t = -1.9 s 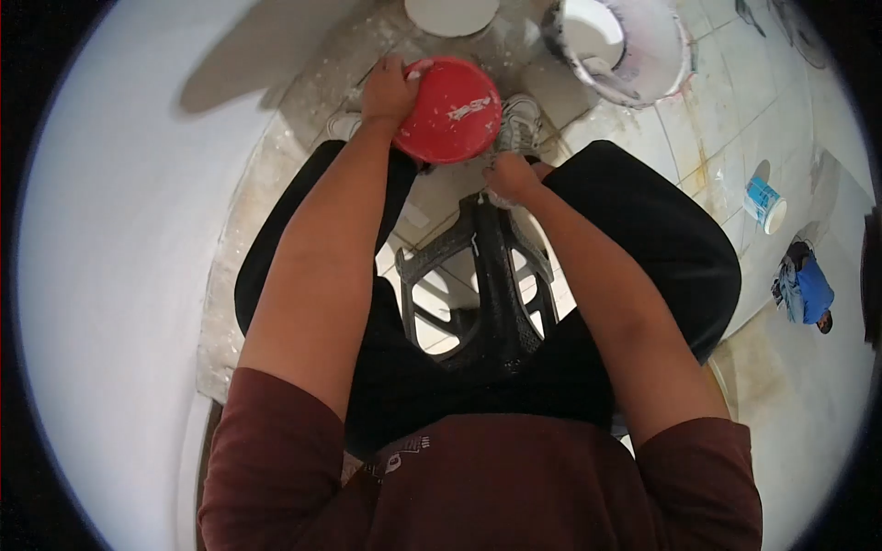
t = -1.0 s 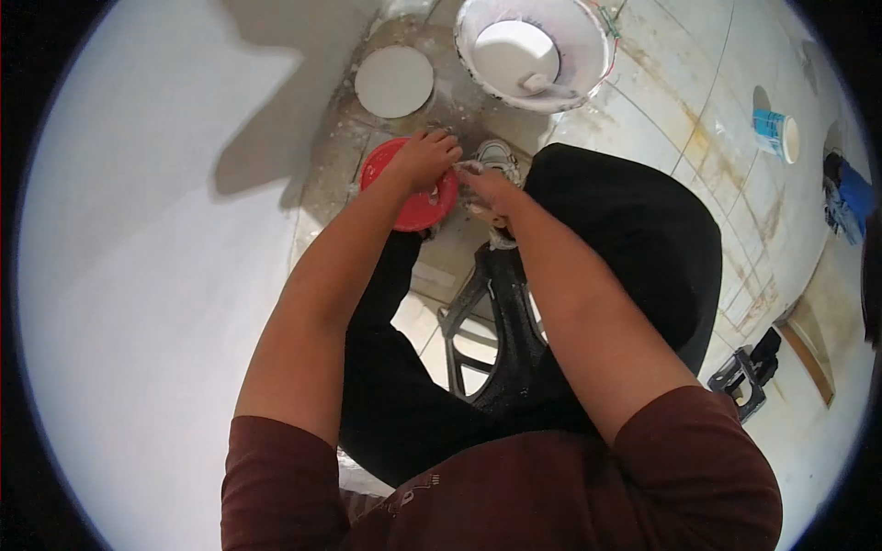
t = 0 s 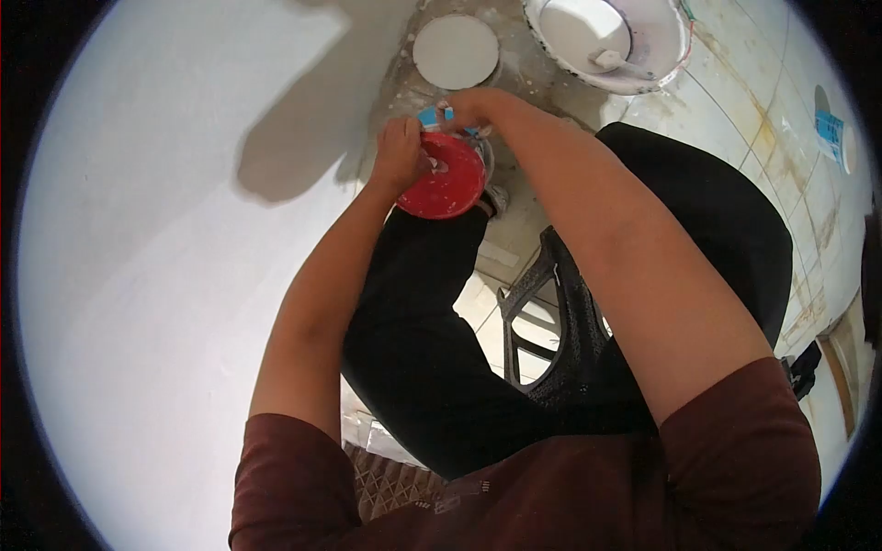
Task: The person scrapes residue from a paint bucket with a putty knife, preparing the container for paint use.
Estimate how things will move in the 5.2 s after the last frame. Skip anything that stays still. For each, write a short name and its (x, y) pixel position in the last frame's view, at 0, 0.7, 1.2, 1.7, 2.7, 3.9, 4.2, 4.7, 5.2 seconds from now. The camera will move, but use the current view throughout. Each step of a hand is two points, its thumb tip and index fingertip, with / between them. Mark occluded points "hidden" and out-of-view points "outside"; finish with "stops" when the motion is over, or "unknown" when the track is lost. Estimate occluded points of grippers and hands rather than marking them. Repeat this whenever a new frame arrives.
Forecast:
blue paint bucket with red lid: (441, 169) (433, 169) (426, 157) (426, 157) (439, 156) (459, 175) (461, 180) (469, 174) (474, 180)
putty knife with wooden handle: (478, 131) (471, 119) (465, 112) (481, 129) (496, 126) (529, 206) (521, 223) (533, 221) (506, 233)
left hand: (435, 163)/(419, 129) (432, 164)/(400, 136) (433, 158)/(390, 139) (424, 156)/(390, 137) (389, 156)/(394, 170) (420, 154)/(414, 156) (426, 154)/(421, 157) (433, 149)/(427, 149) (451, 150)/(441, 145)
right hand: (440, 134)/(446, 123) (439, 143)/(468, 125) (476, 123)/(477, 105) (481, 147)/(474, 133) (502, 142)/(506, 130) (532, 160)/(524, 173) (521, 171)/(509, 178) (551, 166)/(544, 178) (522, 193)/(509, 200)

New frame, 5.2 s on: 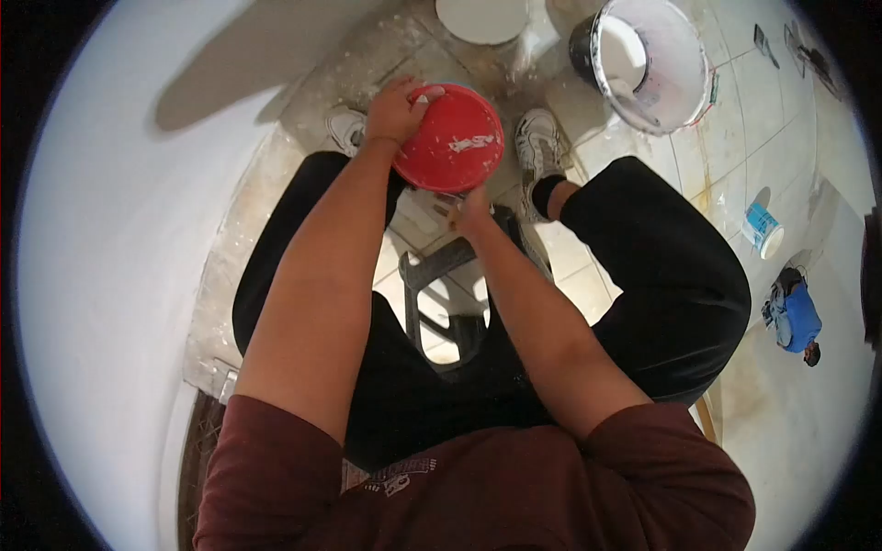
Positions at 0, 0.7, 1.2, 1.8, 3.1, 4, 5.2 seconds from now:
putty knife with wooden handle: (449, 202) (508, 194) (508, 194) (508, 194) (540, 125) (520, 50) (520, 50)
left hand: (440, 97)/(427, 86) (430, 124)/(389, 113) (473, 169)/(380, 133) (474, 165)/(384, 131) (465, 120)/(484, 89) (469, 154)/(380, 113) (468, 154)/(380, 112)
right hand: (484, 168)/(462, 169) (457, 128)/(506, 102) (456, 130)/(501, 109) (463, 131)/(502, 113) (564, 156)/(575, 151) (448, 112)/(491, 85) (452, 97)/(488, 89)

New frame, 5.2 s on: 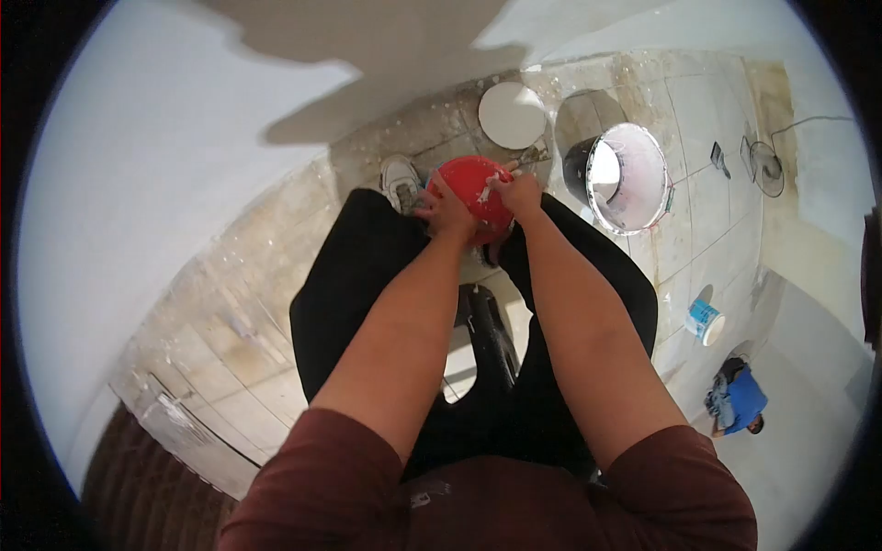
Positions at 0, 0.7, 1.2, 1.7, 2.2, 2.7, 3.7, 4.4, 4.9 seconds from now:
blue paint bucket with red lid: (471, 198) (468, 210) (474, 209) (477, 202) (477, 198) (479, 197) (485, 189) (492, 186) (493, 183)
left hand: (488, 226)/(430, 175) (479, 201)/(509, 172) (483, 201)/(508, 176) (490, 200)/(508, 167) (476, 187)/(495, 162) (491, 205)/(502, 174) (487, 193)/(497, 169) (472, 183)/(493, 166) (473, 180)/(493, 163)
right hand: (483, 181)/(508, 182) (500, 182)/(508, 182) (504, 188)/(504, 192) (495, 178)/(498, 170) (494, 172)/(496, 163) (496, 186)/(490, 162) (489, 181)/(478, 159) (496, 164)/(488, 168) (516, 146)/(519, 163)

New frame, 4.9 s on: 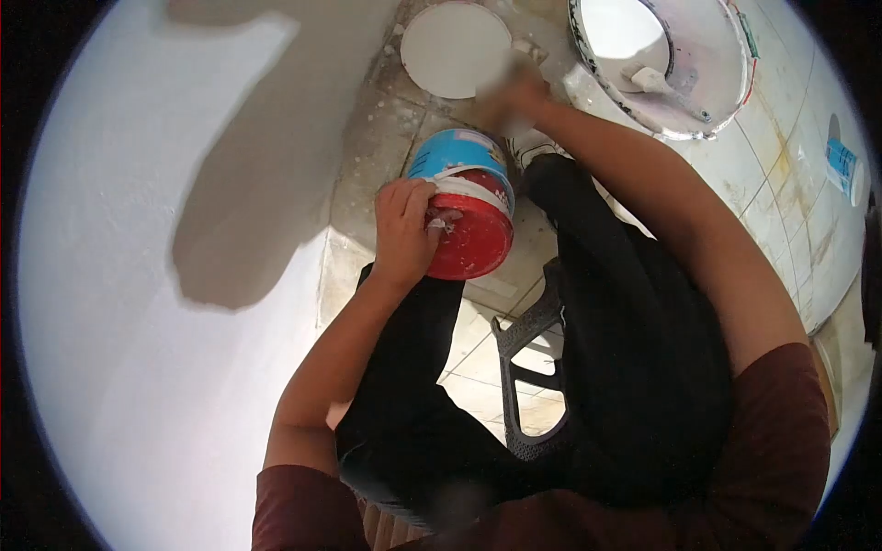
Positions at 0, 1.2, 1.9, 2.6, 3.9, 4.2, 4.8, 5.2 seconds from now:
putty knife with wooden handle: (518, 66) (466, 176) (452, 168) (489, 143) (526, 156) (534, 179) (524, 162) (552, 188)
left hand: (436, 221)/(436, 189) (434, 219)/(430, 186) (434, 204)/(429, 169) (424, 198)/(383, 170) (490, 238)/(452, 194) (484, 234)/(439, 190) (474, 235)/(436, 196) (469, 232)/(428, 190)
right hand: (494, 79)/(520, 91) (482, 164)/(517, 139) (479, 194)/(503, 173) (483, 140)/(513, 128) (524, 168)/(563, 172) (532, 200)/(546, 183) (539, 181)/(541, 148) (552, 193)/(569, 175)

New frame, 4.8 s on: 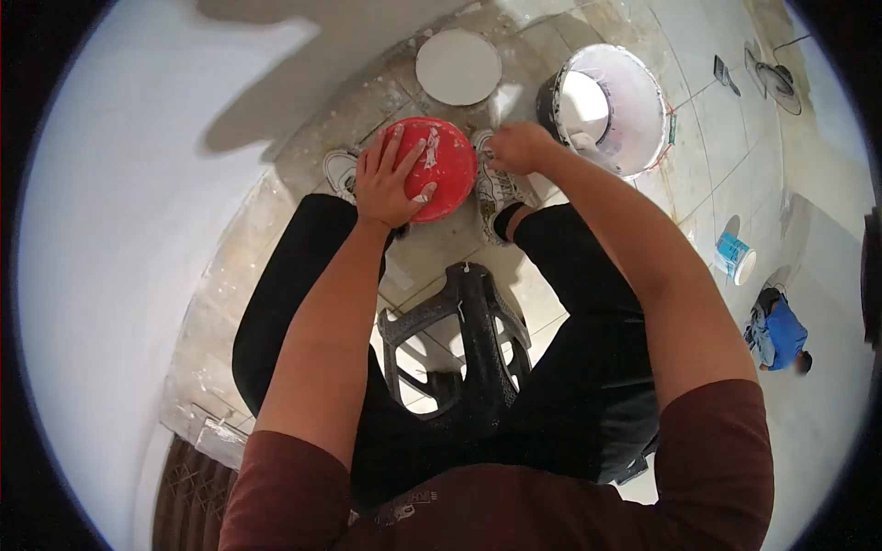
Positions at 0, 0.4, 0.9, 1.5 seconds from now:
putty knife with wooden handle: (482, 152) (492, 179) (475, 121) (473, 118)
left hand: (433, 183)/(422, 141) (429, 181)/(417, 136) (438, 205)/(432, 146) (439, 215)/(442, 157)
right hand: (491, 165)/(497, 147) (493, 180)/(507, 175) (487, 122)/(485, 115) (492, 116)/(489, 107)

